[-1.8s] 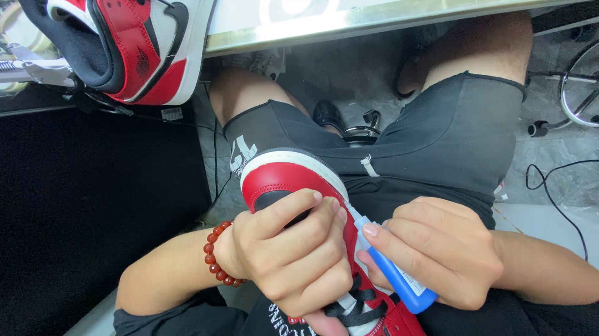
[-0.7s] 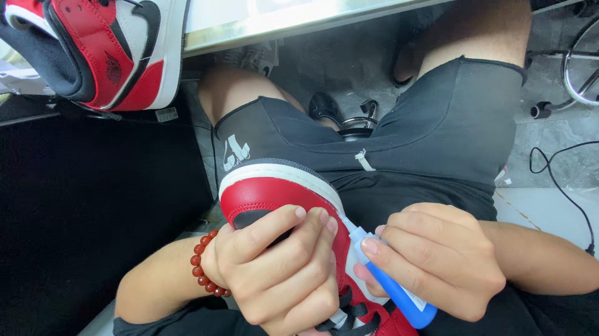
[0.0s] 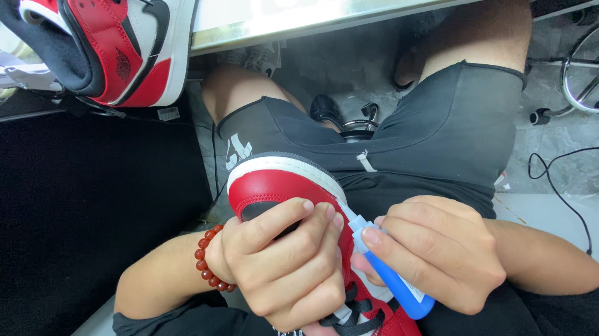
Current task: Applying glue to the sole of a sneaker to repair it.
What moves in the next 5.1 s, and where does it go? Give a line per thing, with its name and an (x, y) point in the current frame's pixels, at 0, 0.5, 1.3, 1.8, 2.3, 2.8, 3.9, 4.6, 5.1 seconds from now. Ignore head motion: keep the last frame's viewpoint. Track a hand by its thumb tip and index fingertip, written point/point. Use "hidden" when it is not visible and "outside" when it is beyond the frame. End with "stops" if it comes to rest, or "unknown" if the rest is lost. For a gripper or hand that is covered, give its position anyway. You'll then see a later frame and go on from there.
red, white and black sneaker: (314, 250) (313, 248) (307, 250) (306, 251) (303, 253) (301, 255) (306, 258) (288, 257) (196, 216)
blue glue bottle: (390, 267) (391, 268) (374, 267) (369, 269) (367, 266) (364, 256) (478, 142) outside outside
left hand: (329, 316)/(323, 249) (330, 320)/(323, 248) (328, 288)/(317, 249) (327, 272)/(309, 251) (325, 284)/(314, 253) (323, 290)/(307, 253) (291, 322)/(288, 226) (264, 231)/(269, 189) (231, 192)/(257, 163)
right hand: (361, 248)/(373, 230) (359, 250)/(374, 227) (347, 245)/(360, 227) (349, 248)/(357, 227) (345, 245)/(353, 223) (345, 238)/(350, 219) (487, 148)/(452, 142) outside outside

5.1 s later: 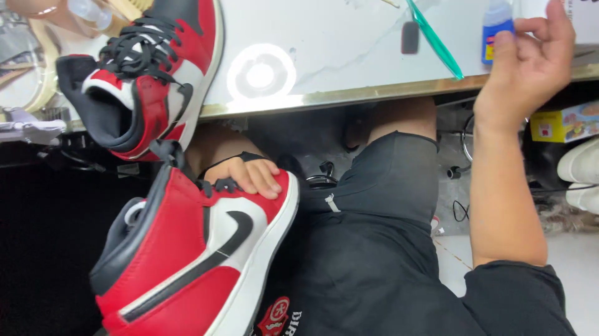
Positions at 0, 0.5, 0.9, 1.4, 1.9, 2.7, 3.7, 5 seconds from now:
red, white and black sneaker: (201, 252) (245, 255) (263, 265) (281, 276) (283, 276) (257, 275) (245, 300) (267, 306)
cotton swab: (390, 3) (390, 3) (390, 3) (390, 3) (390, 3) (390, 3) (352, 188) (310, 239)
left hand: (231, 230)/(255, 204) (212, 221)/(262, 208) (252, 235)/(277, 223) outside/(285, 265) outside/(287, 266) (204, 319)/(255, 246) outside/(253, 272) outside/(279, 290)
right hand: (498, 52)/(547, 17) (481, 60)/(536, 12) (402, 169)/(414, 136) (333, 248)/(311, 187) (328, 251)/(310, 190) (381, 24)/(387, 21) (352, 190)/(356, 189) (312, 244)/(309, 236)

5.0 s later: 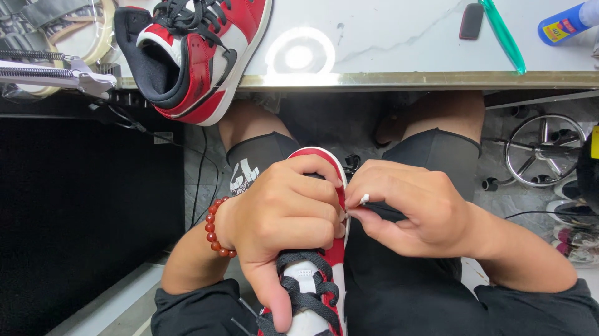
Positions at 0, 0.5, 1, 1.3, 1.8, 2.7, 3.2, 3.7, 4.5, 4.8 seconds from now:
red, white and black sneaker: (311, 257) (316, 254) (321, 254) (321, 255) (321, 254) (316, 260) (308, 266) (300, 266) (323, 239) (319, 245)
cotton swab: (357, 203) (360, 189) (356, 185) (353, 184) (352, 184) (406, 160) (413, 164) (435, 16) (417, 23) (417, 23)
left hand: outside/(322, 245) outside/(321, 243) outside/(329, 243) outside/(335, 244) outside/(333, 242) outside/(322, 251) outside/(318, 257) outside/(315, 250) outside/(314, 232) outside/(304, 228)
right hand: (354, 212)/(356, 201) (358, 195)/(362, 184) (357, 190)/(360, 178) (356, 187)/(358, 177) (357, 185)/(356, 174) (404, 167)/(409, 167) (415, 168)/(424, 161) (429, 42)/(423, 32) (347, 170)/(294, 182) (352, 173)/(294, 183)

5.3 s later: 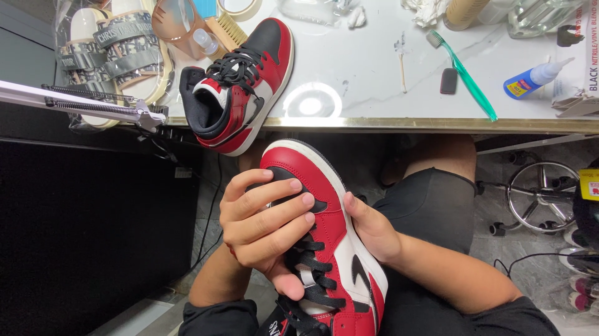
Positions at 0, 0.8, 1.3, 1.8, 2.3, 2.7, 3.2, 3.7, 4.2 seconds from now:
red, white and black sneaker: (323, 243) (336, 237) (320, 252) (299, 208) (306, 205) (306, 196) (321, 181) (335, 180) (350, 193)
clear plastic shoe insert: (313, 10) (313, 10) (313, 10) outside (295, 11) (374, 44) (449, 198) (459, 199) (454, 247)
left hand: (302, 304)/(310, 214) (259, 192)/(279, 141) (251, 212)/(277, 200) (229, 213)/(249, 187) (242, 209)/(254, 183) (241, 208)/(257, 183) (262, 213)/(275, 180) (275, 210)/(288, 179) (299, 234)/(289, 161)
right hand: (348, 191)/(305, 196) (346, 176)/(307, 187) (335, 170)/(349, 173) (303, 14)/outside (319, 13)/outside (437, 34)/(432, 30) (514, 196)/(514, 189) (467, 219)/(473, 173) (497, 257)/(418, 210)

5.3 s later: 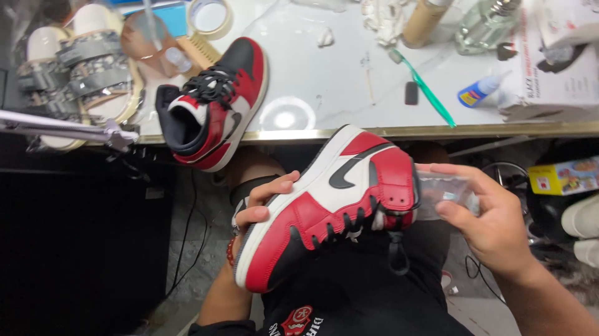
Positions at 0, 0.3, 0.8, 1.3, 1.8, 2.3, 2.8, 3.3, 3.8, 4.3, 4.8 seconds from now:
red, white and black sneaker: (332, 201) (341, 213) (366, 224) (371, 243) (369, 233) (373, 250) (382, 244) (378, 255) (382, 260) (397, 273) (395, 270)
clear plastic shoe insert: (442, 196) (428, 196) hidden hidden hidden hidden hidden hidden hidden hidden hidden
left hand: (306, 237)/(269, 210) (314, 247)/(281, 221) (318, 267)/(300, 222) (316, 283)/(305, 213) (311, 275)/(313, 204) (315, 275)/(330, 215) (319, 268)/(317, 214) (327, 265)/(318, 225) (332, 270)/(320, 232) (335, 277)/(318, 227) (326, 249)/(345, 231)
right hand: (434, 213)/(435, 171) (426, 203)/(419, 177) (420, 245)/(399, 222) (426, 277)/(408, 257) (412, 282)/(397, 265) (402, 263)/(386, 263) (412, 280)/(399, 262) (407, 295)/(397, 269) (419, 308)/(407, 277) (435, 321)/(427, 277) (443, 332)/(426, 286)

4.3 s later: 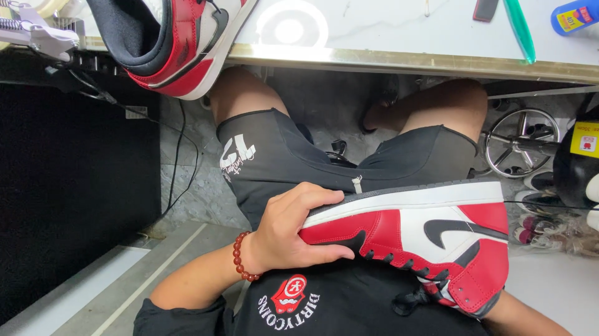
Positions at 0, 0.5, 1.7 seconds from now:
left hand: (349, 255)/(336, 195) (341, 218)/(366, 196) (348, 213)/(363, 221)
right hand: (432, 279)/(434, 238) (442, 295)/(434, 251) (451, 290)/(445, 266)

